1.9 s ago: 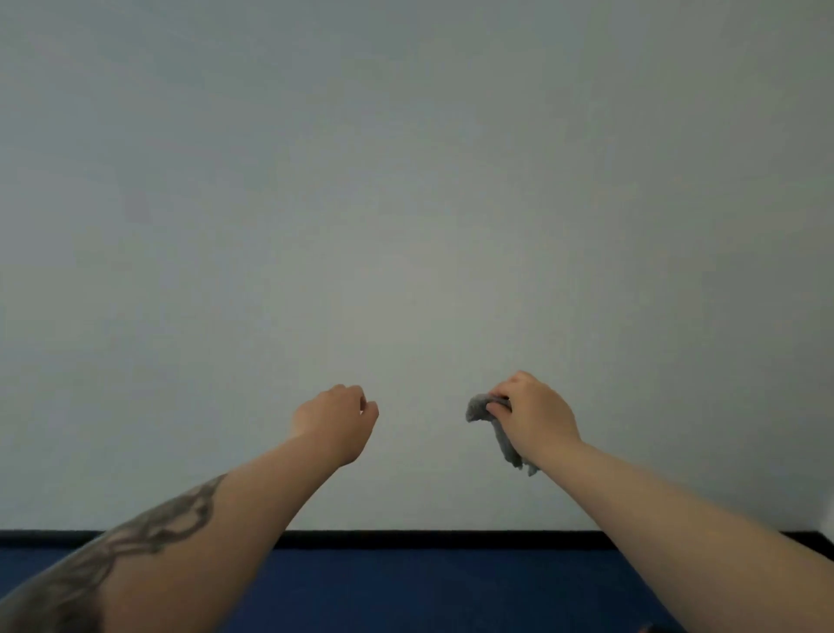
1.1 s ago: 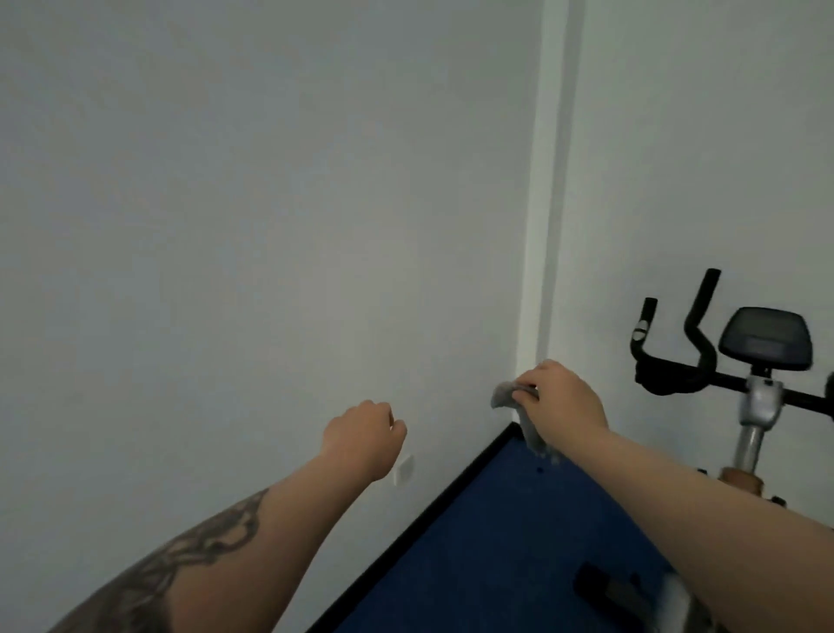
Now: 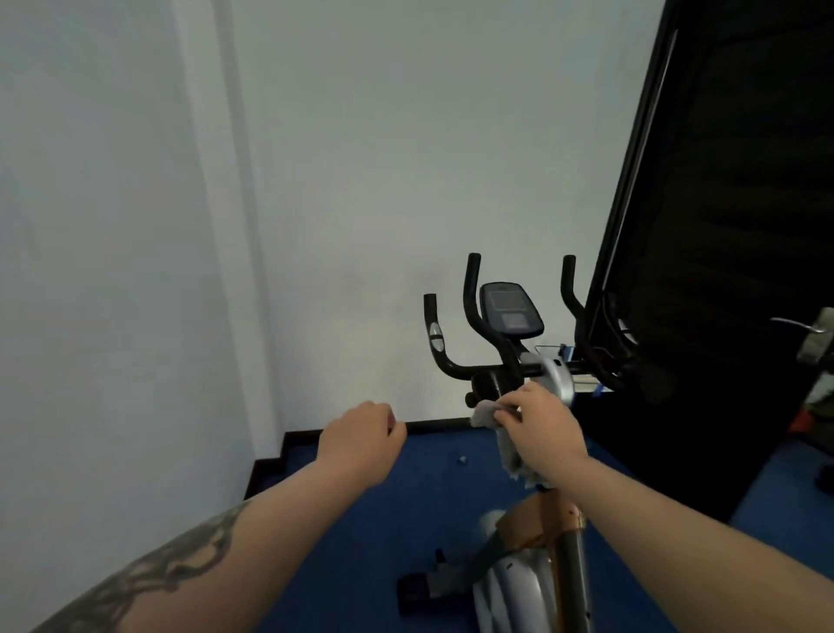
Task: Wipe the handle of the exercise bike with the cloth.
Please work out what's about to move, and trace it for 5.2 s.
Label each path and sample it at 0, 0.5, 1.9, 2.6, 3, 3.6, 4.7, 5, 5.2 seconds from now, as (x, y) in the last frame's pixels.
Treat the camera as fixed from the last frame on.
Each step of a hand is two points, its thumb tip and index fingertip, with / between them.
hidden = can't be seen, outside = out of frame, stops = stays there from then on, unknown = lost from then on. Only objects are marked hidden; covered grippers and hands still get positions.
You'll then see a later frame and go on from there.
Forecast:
gray cloth: (503, 433) (520, 368) (496, 406) (481, 411) (497, 373) (496, 379) (511, 364) stops
left hand: (398, 416)/(389, 431) (467, 370)/(468, 379) (470, 378)/(477, 368) (464, 377)/(479, 378) (473, 375)/(485, 374) (473, 371)/(487, 376) (489, 355)/(484, 349) (488, 357)/(490, 352) (491, 361)/(495, 355)
right hand: (498, 406)/(495, 416) (521, 349)/(519, 348) (499, 384)/(496, 379) (482, 397)/(477, 391) (506, 377)/(502, 370) (492, 387)/(492, 379) (513, 371)/(513, 359) (509, 359)/(510, 352) (514, 361)/(515, 353)

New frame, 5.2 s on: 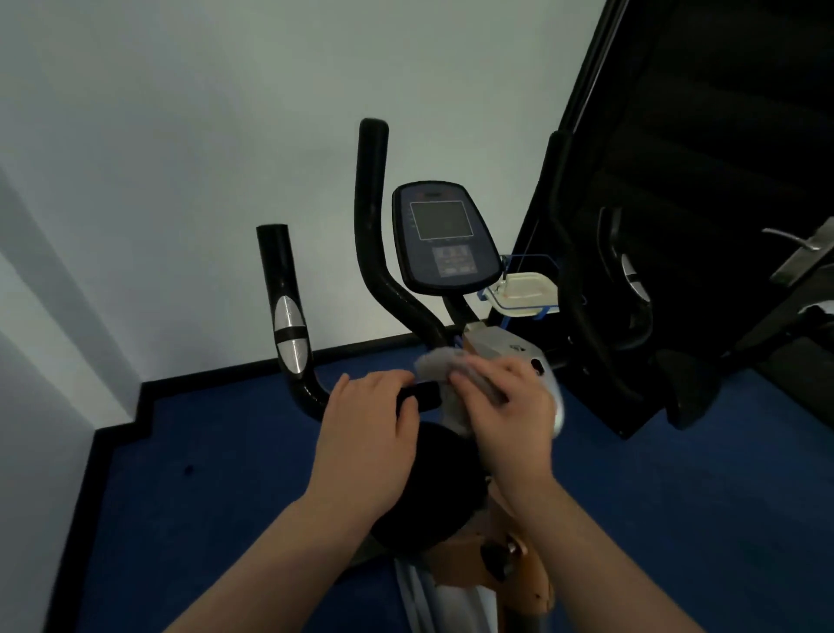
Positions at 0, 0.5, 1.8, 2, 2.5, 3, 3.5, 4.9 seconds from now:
gray cloth: (450, 378) (450, 378) (371, 283) (393, 309) (375, 264) (373, 139) (380, 182) (355, 247)
left hand: (410, 391)/(420, 370) (431, 392)/(425, 364) (299, 219)/(286, 181) (306, 237)/(295, 212) (306, 242)/(298, 216) (301, 241)/(301, 216) (303, 245)/(301, 224) (297, 240)/(298, 215)
right hand: (457, 380)/(459, 361) (454, 370)/(454, 351) (365, 265)/(360, 256) (392, 301)/(386, 281) (375, 243)/(372, 230) (370, 113)/(360, 95) (389, 153)/(383, 143) (351, 227)/(339, 225)

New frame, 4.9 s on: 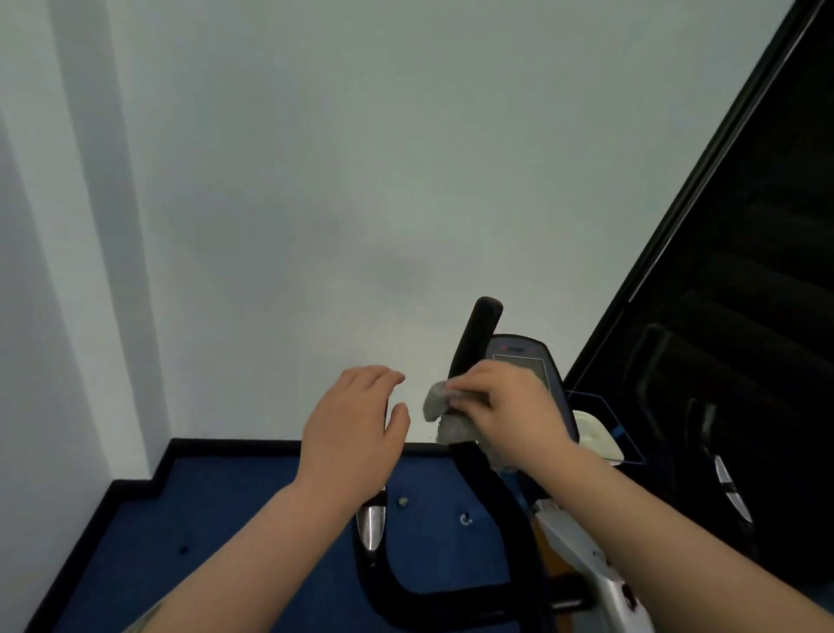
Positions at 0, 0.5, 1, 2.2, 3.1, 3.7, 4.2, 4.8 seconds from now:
gray cloth: (450, 415) (479, 471) (479, 467) (562, 592) (581, 604) (521, 534) outside (422, 610)
left hand: (398, 399)/(402, 371) (396, 400)/(402, 373) (400, 406)/(402, 370) (500, 595)/(499, 549) (482, 585)/(478, 573) (466, 567)/(486, 541) (386, 537)/(402, 510) (378, 542)/(394, 513)
right hand: (450, 394)/(438, 390) (481, 463)/(469, 449) (483, 462)/(482, 441) (562, 585)/(547, 566) (574, 565)/(557, 558) (515, 531)/(505, 510) (468, 621)/(441, 608) (428, 620)/(409, 584)

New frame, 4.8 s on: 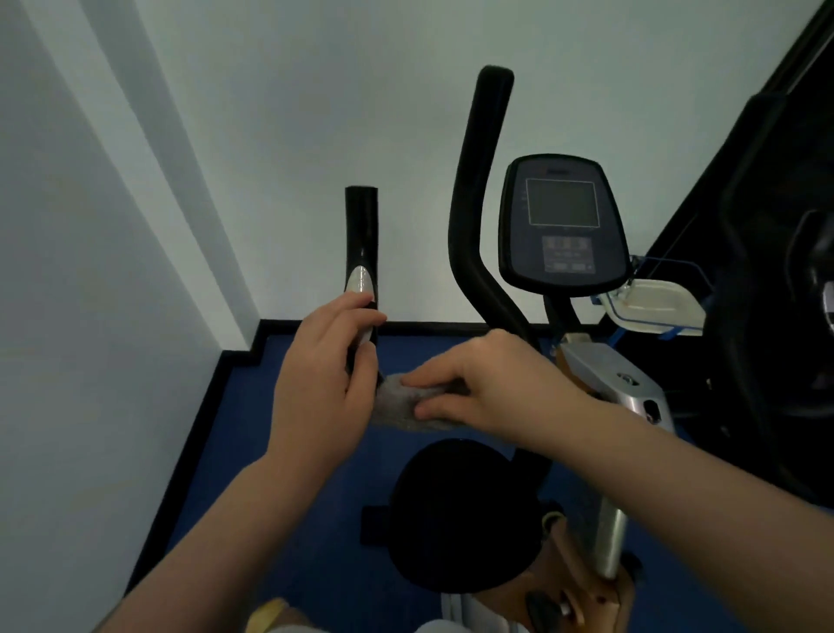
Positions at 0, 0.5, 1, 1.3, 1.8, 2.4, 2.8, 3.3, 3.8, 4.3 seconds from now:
gray cloth: (407, 402) (378, 394) (352, 336) (355, 254) (342, 204) (353, 235) (364, 365) (382, 398) (364, 391) (347, 252)
left hand: (365, 345)/(381, 319) (346, 301)/(369, 290) (326, 247)/(353, 230) (335, 208)/(360, 171) (312, 190)/(338, 177) (321, 207)/(357, 188) (363, 286)/(398, 271) (361, 286)/(394, 281) (363, 283)/(380, 231) (330, 191)/(368, 177)
right hand: (410, 408)/(397, 382) (373, 386)/(399, 402) (332, 341)/(362, 327) (360, 225)/(383, 227) (367, 172)/(357, 170) (338, 247)/(386, 215) (358, 354)/(370, 346) (369, 389)/(376, 362) (333, 369)/(376, 376) (383, 200)/(367, 225)

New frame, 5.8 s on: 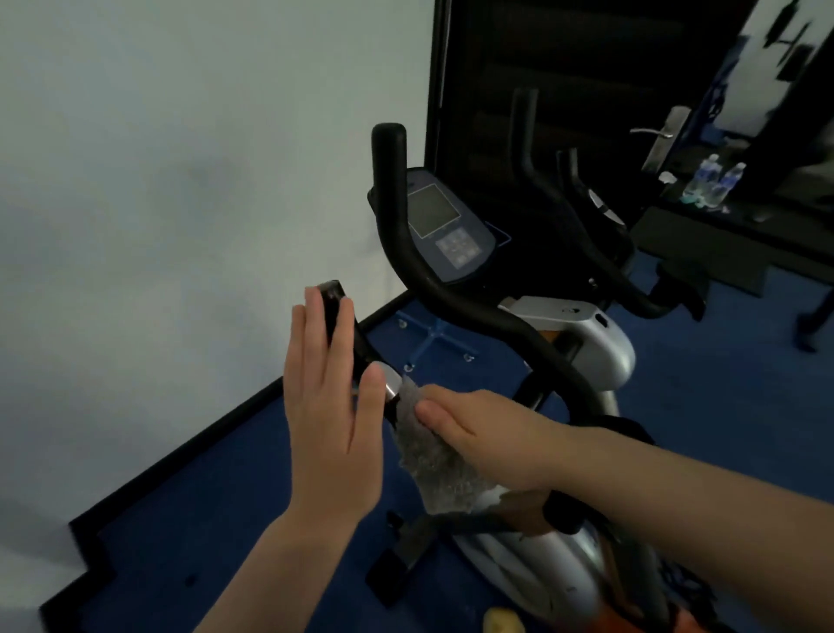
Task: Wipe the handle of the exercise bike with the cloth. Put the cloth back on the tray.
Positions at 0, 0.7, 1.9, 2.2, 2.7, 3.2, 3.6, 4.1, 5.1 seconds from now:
gray cloth: (433, 450) (501, 419) outside outside hidden hidden outside outside outside
left hand: (369, 359)/(345, 296) (406, 401)/(383, 344) outside/(597, 544) outside unknown
right hand: (415, 405)/(419, 434) (514, 425)/(480, 403) outside outside unknown

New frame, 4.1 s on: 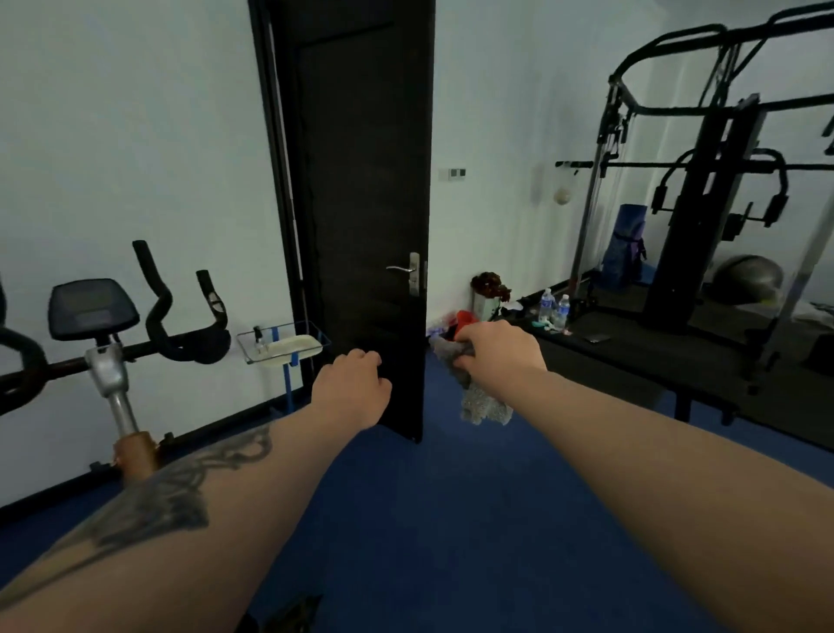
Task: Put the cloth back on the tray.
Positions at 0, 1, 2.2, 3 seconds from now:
gray cloth: (473, 381) (410, 295) (318, 271) (301, 322)
left hand: (384, 373)/(378, 355) (348, 295)/(337, 291) (289, 274)/(282, 273) (281, 324)/(277, 326)
right hand: (463, 353)/(460, 348) (401, 281)/(396, 280) (313, 263)/(312, 265) (300, 318)/(299, 320)

